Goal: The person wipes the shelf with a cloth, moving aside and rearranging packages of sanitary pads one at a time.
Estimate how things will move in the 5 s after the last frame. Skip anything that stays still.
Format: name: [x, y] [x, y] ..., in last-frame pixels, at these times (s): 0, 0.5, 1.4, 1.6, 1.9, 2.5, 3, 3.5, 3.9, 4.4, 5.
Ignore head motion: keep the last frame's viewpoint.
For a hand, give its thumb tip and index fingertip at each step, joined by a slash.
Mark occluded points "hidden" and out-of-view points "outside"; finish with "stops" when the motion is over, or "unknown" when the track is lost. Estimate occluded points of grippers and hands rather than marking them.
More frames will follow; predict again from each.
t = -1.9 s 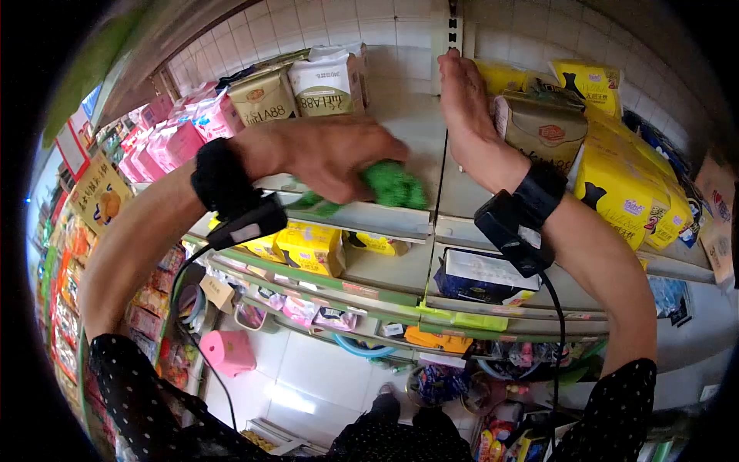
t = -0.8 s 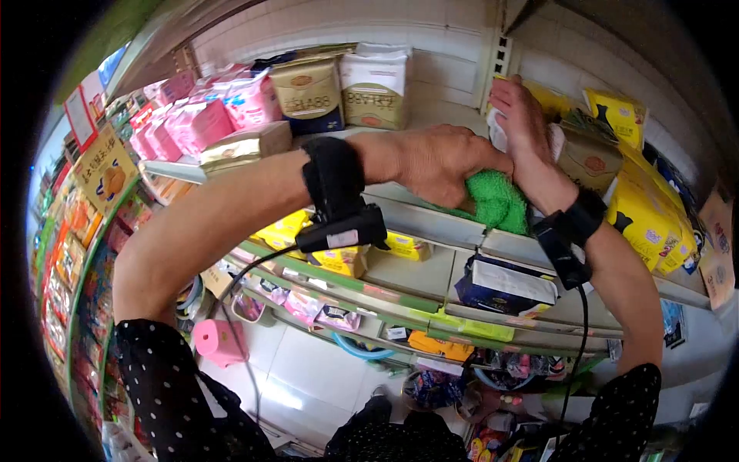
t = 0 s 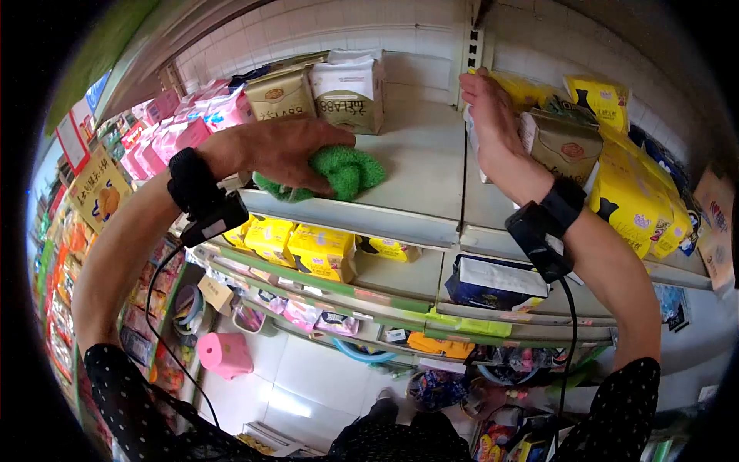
green cleaning cloth: [343, 172] [397, 181] [430, 144] [422, 173] [431, 174] [448, 110] [440, 166] [433, 175] [451, 122] [443, 142] [365, 153]
left hand: [328, 189]/[349, 153] [380, 211]/[404, 174] [447, 147]/[428, 125] [453, 170]/[428, 152] [446, 185]/[431, 157] [448, 110]/[447, 102] [429, 171]/[438, 155] [422, 173]/[438, 153] [428, 120]/[429, 121] [434, 141]/[442, 137] [422, 119]/[409, 137]
right hand: [476, 74]/[462, 78] [477, 76]/[461, 78] [488, 85]/[467, 78] [469, 102]/[479, 68] [486, 76]/[468, 78] [491, 72]/[471, 76] [475, 116]/[477, 73] [489, 88]/[470, 79] [490, 68]/[468, 77] [491, 71]/[474, 75] [485, 70]/[468, 74]

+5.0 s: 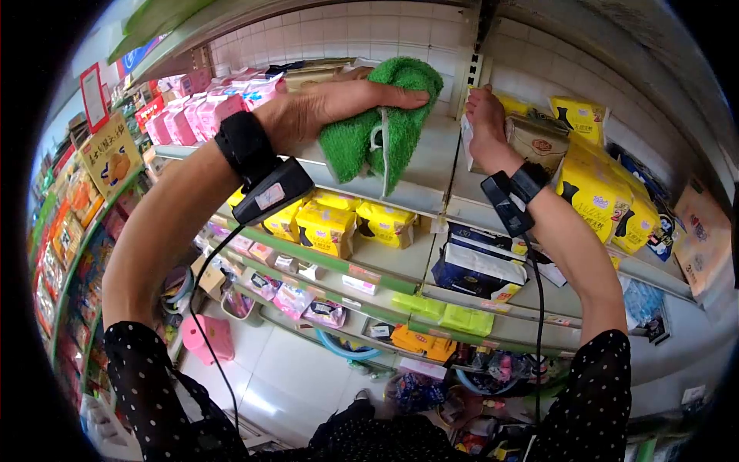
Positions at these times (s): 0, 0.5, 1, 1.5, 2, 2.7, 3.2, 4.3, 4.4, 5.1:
green cleaning cloth: [383, 125] [368, 118] [446, 151] [414, 140] [339, 166] [368, 98] [412, 163] [418, 168] [420, 159] [419, 161]
left hand: [423, 104]/[414, 120] [390, 76]/[389, 87] [335, 117]/[351, 124] [393, 186]/[380, 118] [316, 110]/[339, 117] [375, 84]/[375, 48] [417, 155]/[412, 151] [416, 161]/[435, 158] [428, 154]/[434, 149] [420, 156]/[445, 156]
right hand: [478, 85]/[465, 89] [423, 79]/[413, 87] [466, 68]/[459, 59] [436, 29]/[426, 15] [430, 108]/[421, 111] [457, 80]/[443, 91] [459, 88]/[452, 103] [472, 93]/[460, 102] stops

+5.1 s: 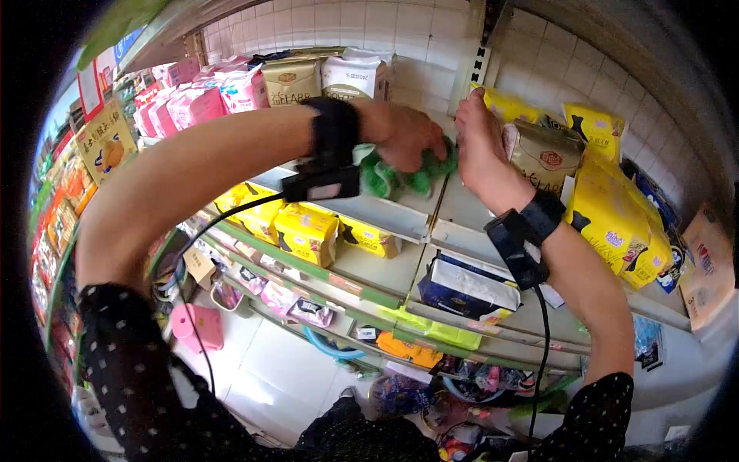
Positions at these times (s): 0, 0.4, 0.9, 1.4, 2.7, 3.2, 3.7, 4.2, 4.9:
green cleaning cloth: [406, 169] [408, 170] [435, 129] [384, 181] [387, 173] [408, 183] [409, 185] [410, 187] [320, 155]
left hand: [406, 165]/[438, 164] [410, 164]/[434, 159] [438, 127]/[440, 120] [371, 179]/[388, 169] [365, 167]/[409, 175] [398, 177]/[429, 176] [443, 120]/[452, 115] [387, 178]/[427, 183] [368, 210]/[383, 178]
right hand: [478, 89]/[461, 100] [483, 84]/[463, 100] [481, 89]/[467, 96] [477, 90]/[459, 100] [483, 89]/[460, 103] [486, 91]/[463, 105] [485, 93]/[463, 101] [473, 95]/[459, 100] [218, 123]/[235, 96]

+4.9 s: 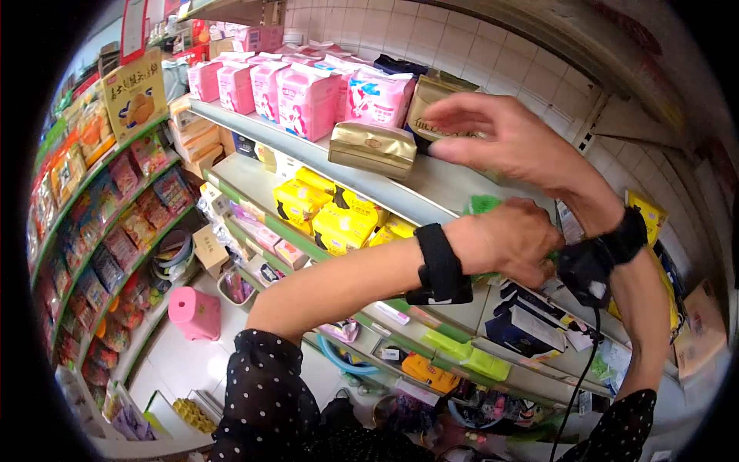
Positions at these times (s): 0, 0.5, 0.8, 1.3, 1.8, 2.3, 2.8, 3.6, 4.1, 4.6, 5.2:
green cleaning cloth: [485, 208] [424, 204] [445, 212] [446, 203] [536, 242] [557, 263] [543, 213] [456, 195] [392, 175] [476, 226] [487, 238]
gold and white LA88 pad pack: [372, 149] [442, 107] [553, 125] [569, 141] [574, 144] [576, 148] [596, 157] [581, 148] [571, 154] [555, 154] [442, 128]
left hand: [535, 276]/[542, 248] [484, 234]/[487, 224] [464, 207]/[464, 206] [450, 198]/[465, 194] [511, 241]/[539, 244] [536, 253]/[564, 268] [541, 206]/[552, 205] [436, 188]/[454, 191] [405, 168]/[410, 161] [493, 214]/[496, 209] [473, 290]/[494, 278]
right hand: [442, 152]/[432, 116] [474, 127]/[451, 92] [589, 141]/[589, 110] [604, 147]/[603, 126] [606, 146]/[608, 129] [610, 150]/[611, 133] [632, 151]/[630, 137] [609, 146]/[609, 135] [609, 150]/[607, 141] [594, 147]/[593, 132] [469, 120]/[483, 104]

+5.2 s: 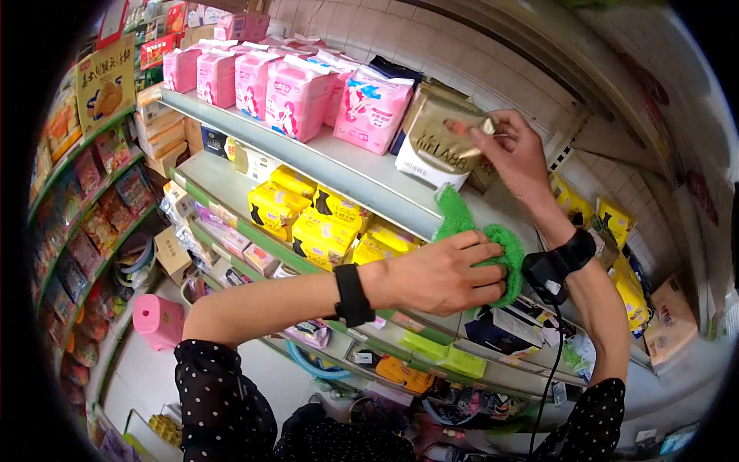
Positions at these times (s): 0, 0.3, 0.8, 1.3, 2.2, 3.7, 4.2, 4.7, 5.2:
green cleaning cloth: [487, 248] [479, 250] [488, 255] [495, 247] [486, 244] [392, 188] stops
gold and white LA88 pad pack: [600, 253] [600, 253] [600, 253] [590, 262] [495, 177] [501, 177] stops
gold and blue LA88 pad pack with white back: [554, 233] [554, 233] [554, 233] [554, 233] [554, 233] [554, 233] [561, 247] [550, 235] [562, 233]
left hand: [475, 297]/[495, 286] [469, 300]/[491, 288] [473, 301]/[500, 288] [474, 284]/[508, 268] [478, 286]/[501, 263] [380, 206]/[393, 178] [381, 209]/[403, 178] stops
right hand: [474, 134]/[484, 118] [455, 160]/[476, 126] [591, 210]/[594, 195] [596, 273]/[603, 224] [490, 167]/[500, 142] [568, 247]/[567, 212] [565, 266]/[567, 227] [562, 224]/[564, 221] [575, 223]/[578, 207]

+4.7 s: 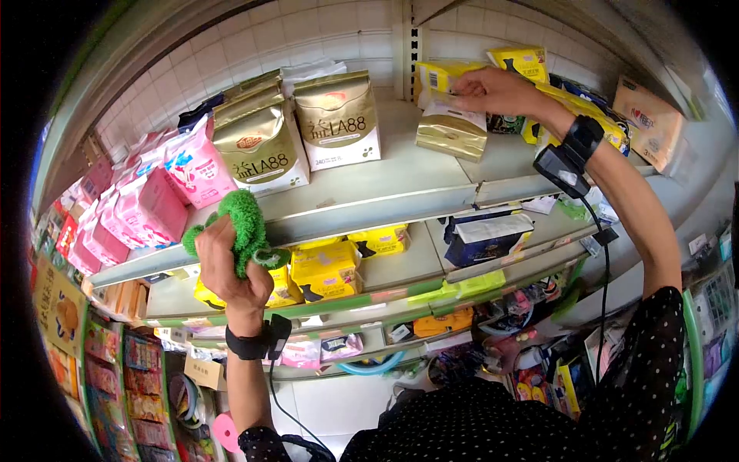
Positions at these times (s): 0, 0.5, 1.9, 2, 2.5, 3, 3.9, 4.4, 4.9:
gold and blue LA88 pad pack with white back: [453, 125] [455, 117] [349, 138] [345, 138] [342, 150] [376, 123] [448, 125] [444, 104] [363, 130]
right hand: [452, 107]/[458, 100] [457, 99]/[453, 79] [367, 161]/[376, 120] [362, 165]/[372, 125] [371, 186]/[373, 140] [377, 109]/[360, 50] [455, 85]/[426, 88] [452, 111]/[406, 45] [354, 120]/[324, 57]

